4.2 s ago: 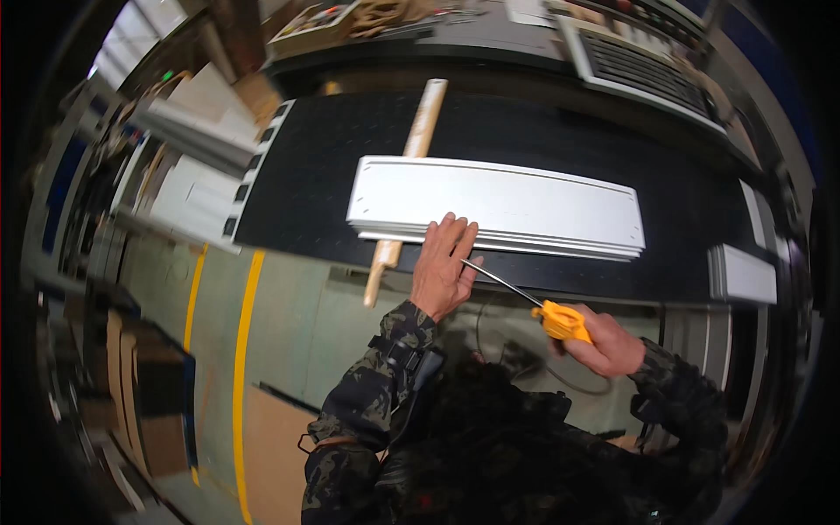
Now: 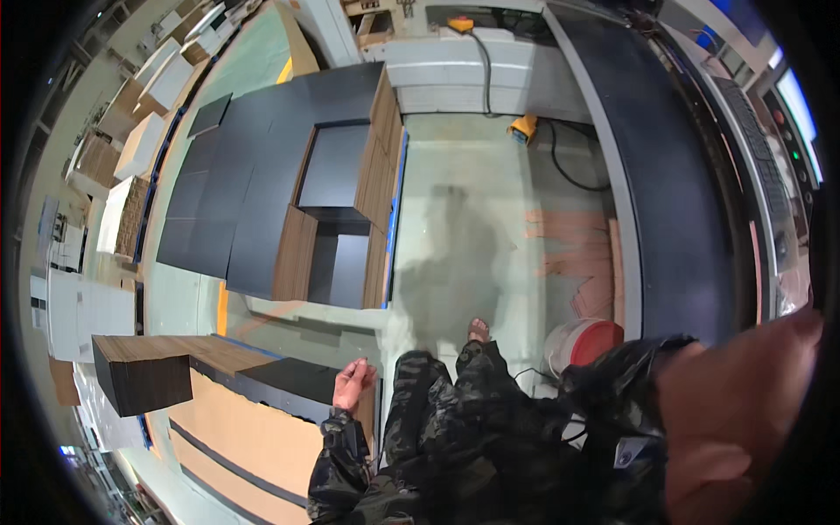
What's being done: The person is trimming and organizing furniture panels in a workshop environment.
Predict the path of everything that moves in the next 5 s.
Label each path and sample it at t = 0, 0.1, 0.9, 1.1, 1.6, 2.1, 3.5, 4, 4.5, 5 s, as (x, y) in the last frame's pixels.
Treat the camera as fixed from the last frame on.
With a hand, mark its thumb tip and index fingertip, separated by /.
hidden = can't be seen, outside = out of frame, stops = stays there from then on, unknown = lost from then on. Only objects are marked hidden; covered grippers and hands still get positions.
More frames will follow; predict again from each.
bundle of black panels: (339, 268) (339, 268) (343, 276) (348, 278) (358, 280) (352, 275) (332, 158) (320, 161) stops
bundle of black panels: hidden hidden hidden hidden hidden hidden hidden (331, 245) (354, 273) (363, 280)
left hand: (365, 363)/(372, 361) (357, 349)/(362, 349) (334, 315)/(343, 319) (338, 310)/(352, 317) (353, 333)/(362, 333) (341, 332)/(349, 330) (292, 217)/(305, 215) (279, 231)/(302, 232) (351, 313)/(362, 319) (372, 324)/(382, 327)

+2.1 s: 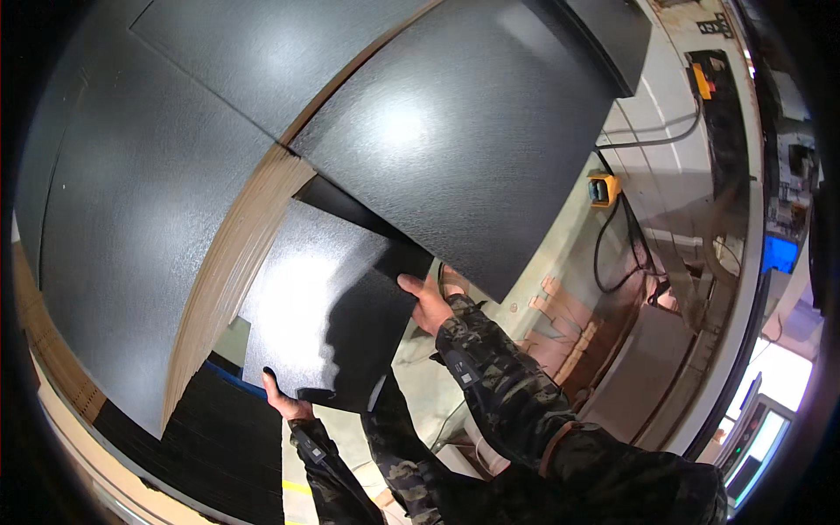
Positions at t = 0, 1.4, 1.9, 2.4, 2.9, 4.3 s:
bundle of black panels: (328, 308) (604, 145) (585, 115) (585, 115) (585, 115) hidden
bundle of black panels: hidden hidden (366, 346) (321, 274) (331, 298) (682, 161)
left hand: (262, 372)/(271, 355) (284, 237)/(322, 203) (195, 238)/(272, 213) (282, 328)/(289, 323) (309, 354)/(317, 348) (279, 81)/(257, 159)
right hand: (401, 278)/(396, 260) (637, 142)/(587, 126) (640, 147)/(581, 137) (396, 255)/(394, 261) (397, 269)/(391, 260) (685, 128)/(635, 146)

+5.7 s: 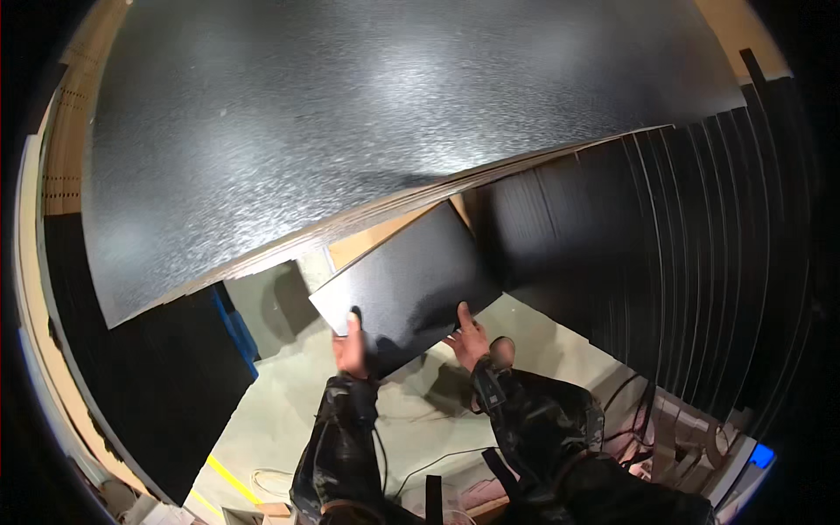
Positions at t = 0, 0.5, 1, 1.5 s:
bundle of black panels: (407, 286) (410, 317) outside (800, 231)
left hand: (361, 312)/(354, 309) (352, 345)/(327, 346) unknown
right hand: (472, 301)/(460, 310) (460, 332)/(440, 338) unknown

